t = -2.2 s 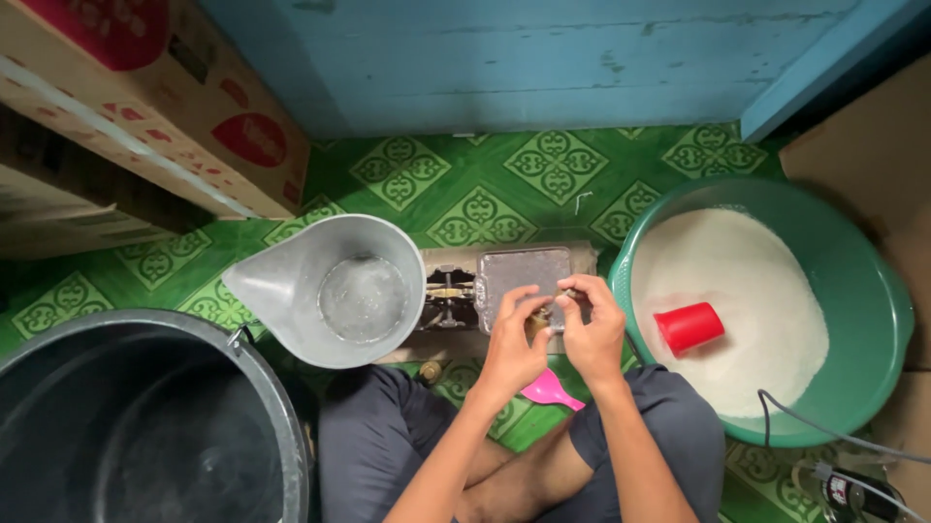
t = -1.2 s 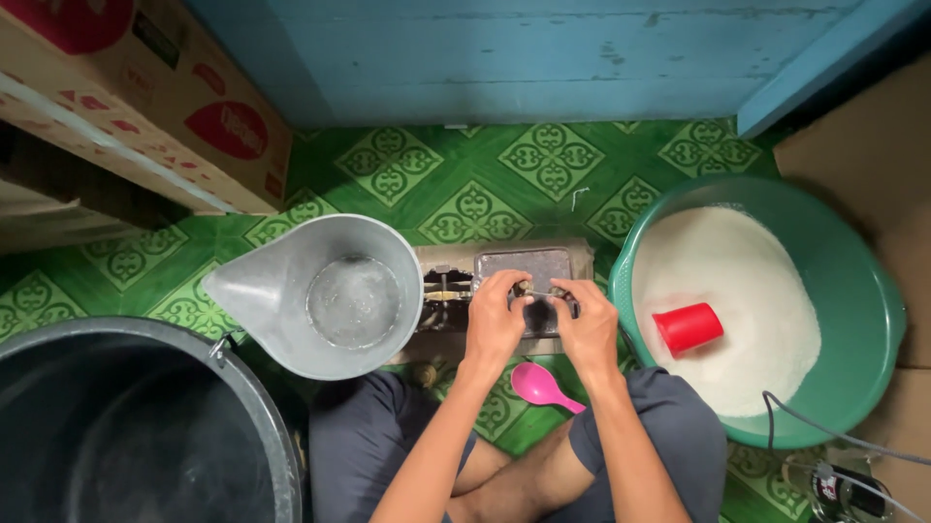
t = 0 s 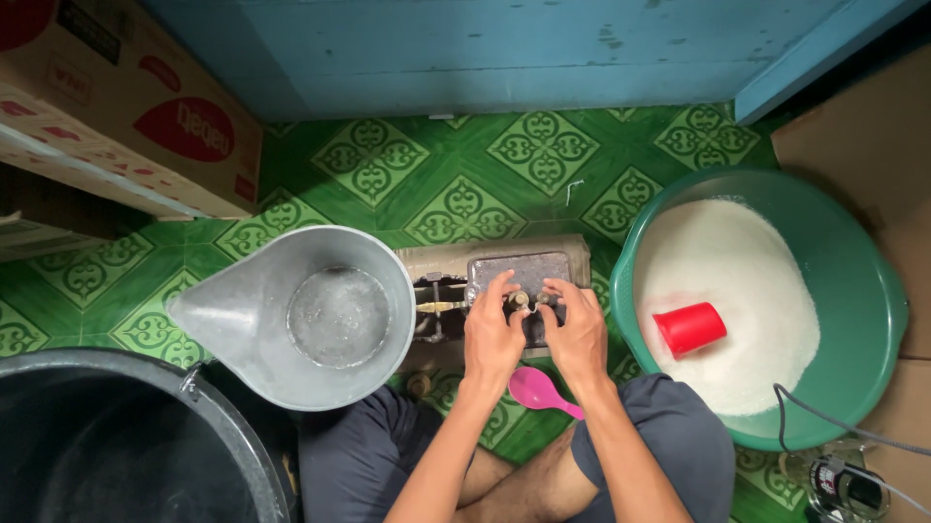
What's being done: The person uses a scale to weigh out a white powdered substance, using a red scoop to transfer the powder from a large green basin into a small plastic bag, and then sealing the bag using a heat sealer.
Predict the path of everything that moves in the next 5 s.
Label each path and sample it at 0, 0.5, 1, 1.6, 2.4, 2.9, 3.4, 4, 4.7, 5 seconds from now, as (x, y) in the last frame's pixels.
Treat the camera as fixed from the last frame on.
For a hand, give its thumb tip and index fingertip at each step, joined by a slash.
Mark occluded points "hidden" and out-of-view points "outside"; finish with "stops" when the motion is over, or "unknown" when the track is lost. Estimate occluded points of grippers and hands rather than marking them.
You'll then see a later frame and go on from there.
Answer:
small metal scale weight: (544, 298) (546, 297) (545, 299) (543, 300) (544, 298) (541, 294) (530, 286) stops
small clear plastic bag: hidden hidden hidden hidden hidden hidden hidden hidden (455, 447) (471, 470)
left hand: (526, 315)/(513, 276) (527, 315)/(514, 275) (526, 316)/(514, 274) (524, 316)/(515, 275) (521, 316)/(511, 276) (531, 432)/(526, 412) outside outside outside outside
right hand: (542, 312)/(546, 286) (541, 311)/(546, 284) (541, 311)/(546, 284) (541, 311)/(545, 285) (539, 313)/(543, 286) (540, 310)/(544, 288) (471, 395)/(471, 395) (423, 399)/(429, 396) (497, 432)/(487, 425) (533, 464)/(523, 464)

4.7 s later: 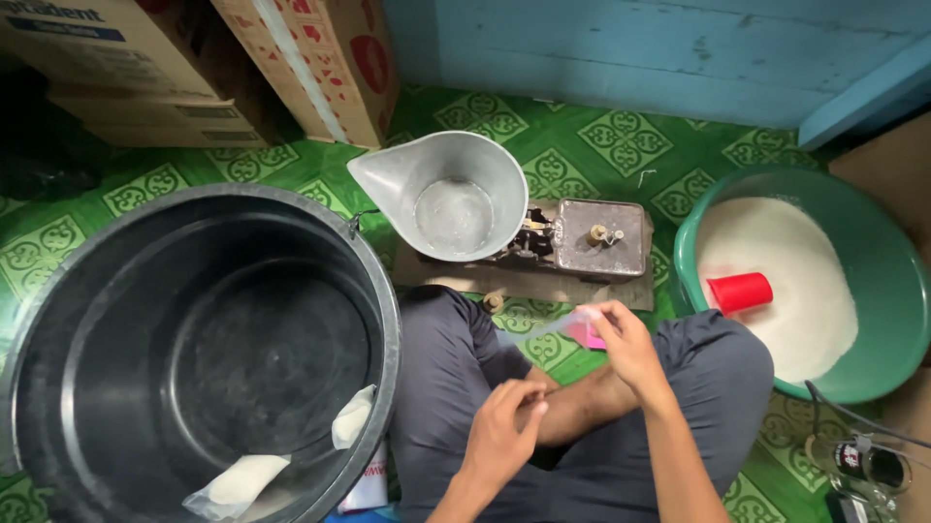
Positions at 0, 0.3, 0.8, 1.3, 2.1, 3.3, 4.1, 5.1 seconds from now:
small clear plastic bag: (553, 327) (571, 337) (608, 384) (640, 457) (678, 381) (849, 306) (833, 289) (807, 277)
red plastic scoop: (739, 292) (739, 292) (739, 292) (739, 292) (739, 292) (739, 292) (761, 296) (768, 296)
left hand: (540, 410)/(542, 392) (553, 374)/(524, 330) (584, 401)/(574, 396) (574, 405)/(580, 404) (680, 394)/(681, 384) (816, 304)/(852, 281) (812, 286)/(837, 262) (795, 267)/(810, 264)
right hand: (594, 317)/(584, 313) (628, 336)/(617, 337) (639, 374)/(630, 381) (714, 434)/(697, 438) (682, 417)/(693, 385) (862, 303)/(884, 271) (814, 299)/(872, 281) (820, 295)/(841, 294)

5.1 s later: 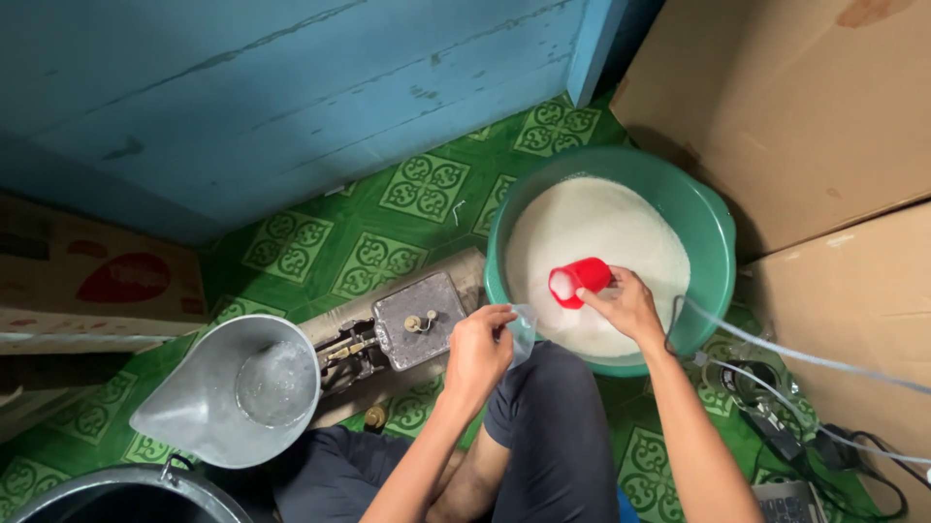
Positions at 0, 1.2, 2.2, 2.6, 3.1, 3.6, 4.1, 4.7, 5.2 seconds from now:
small clear plastic bag: (519, 334) (522, 312) (520, 309) (527, 320) (522, 315) (522, 308) (530, 308) (522, 308) (521, 312)
red plastic scoop: (579, 280) (563, 268) (559, 266) (564, 265) (600, 261) (566, 287) (579, 273) (581, 255) (559, 265)
left hand: (504, 333)/(518, 319) (515, 300)/(515, 282) (524, 301)/(523, 282) (520, 306)/(517, 282) (514, 321)/(516, 296) (511, 318)/(512, 297) (517, 310)/(517, 283) (520, 303)/(514, 278) (526, 301)/(519, 279)
right hand: (578, 298)/(604, 275) (532, 302)/(586, 254) (533, 317)/(581, 254) (544, 305)/(596, 256) (581, 290)/(629, 253) (555, 309)/(590, 267) (578, 287)/(608, 268) (567, 284)/(614, 244) (534, 313)/(581, 247)

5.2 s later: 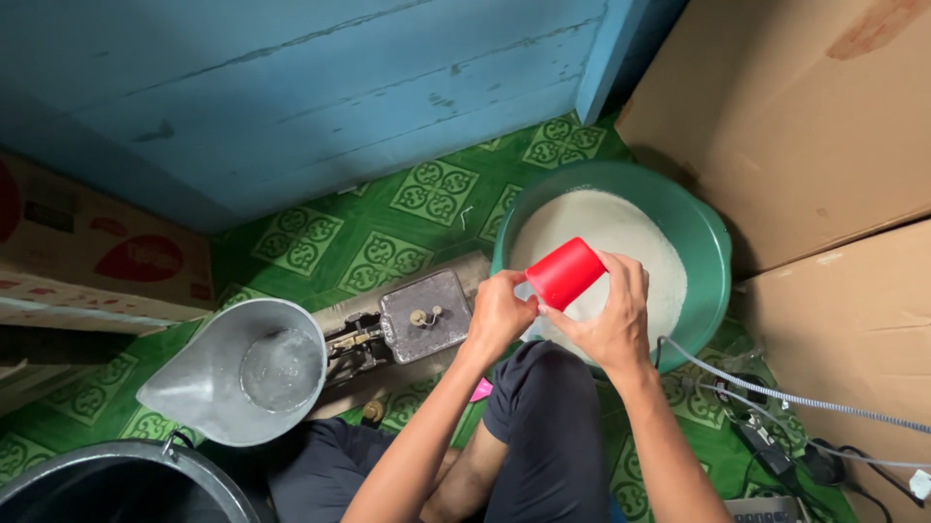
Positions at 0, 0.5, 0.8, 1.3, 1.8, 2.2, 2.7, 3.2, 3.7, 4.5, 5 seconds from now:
red plastic scoop: (564, 273) (565, 273) (582, 267) (571, 291) (581, 285) (594, 262) (561, 270) (563, 268) (595, 266) (575, 284) (592, 260)
left hand: (535, 300)/(528, 280) (537, 298)/(531, 279) (533, 299)/(524, 277) (513, 310)/(509, 284) (523, 304)/(518, 280) (534, 294)/(528, 270) (535, 291)/(530, 271) (532, 292)/(525, 272) (515, 306)/(511, 278) (525, 301)/(521, 275) (538, 292)/(530, 269)
right hand: (544, 310)/(593, 248) (545, 308)/(594, 247) (565, 293)/(617, 253) (557, 313)/(591, 278) (576, 294)/(610, 278) (579, 281)/(632, 245) (544, 303)/(591, 241) (544, 302)/(595, 240) (578, 283)/(627, 260) (571, 296)/(604, 275) (576, 286)/(631, 238)

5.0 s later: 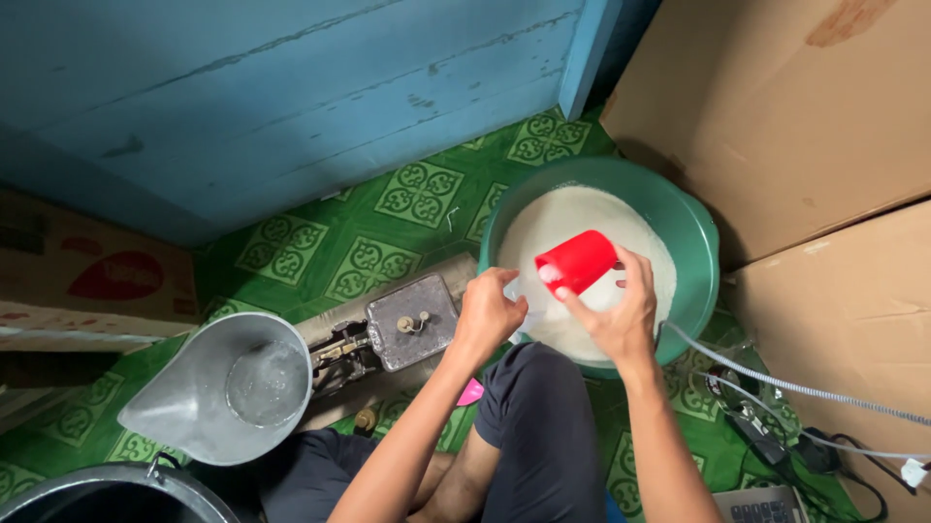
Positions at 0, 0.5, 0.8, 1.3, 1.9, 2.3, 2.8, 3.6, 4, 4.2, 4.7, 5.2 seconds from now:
small clear plastic bag: (519, 307) (514, 310) (513, 307) (491, 315) (375, 410) (270, 468) (156, 482) (204, 429) (244, 417) (248, 416) (229, 431) (253, 411)
red plastic scoop: (576, 263) (549, 274) (560, 271) (592, 281) (577, 293) stops
left hand: (521, 301)/(513, 277) (517, 302)/(514, 279) (513, 306)/(507, 282) (486, 328)/(481, 295) (369, 427)/(362, 385) (254, 497)/(248, 450) (119, 498)/(138, 467) (173, 452)/(184, 418) (218, 441)/(227, 412) (228, 441)/(234, 412) (237, 451)/(223, 418) (233, 442)/(231, 444)
right hand: (558, 294)/(611, 243) (531, 312)/(576, 249) (544, 301)/(593, 258) (569, 308)/(615, 275) (456, 334)/(484, 285) (279, 449)/(273, 419) (158, 450)/(166, 445) (231, 408)/(242, 410) (267, 400)/(274, 403) (276, 396)/(280, 397) (242, 418)/(242, 413) (284, 388)/(291, 385)

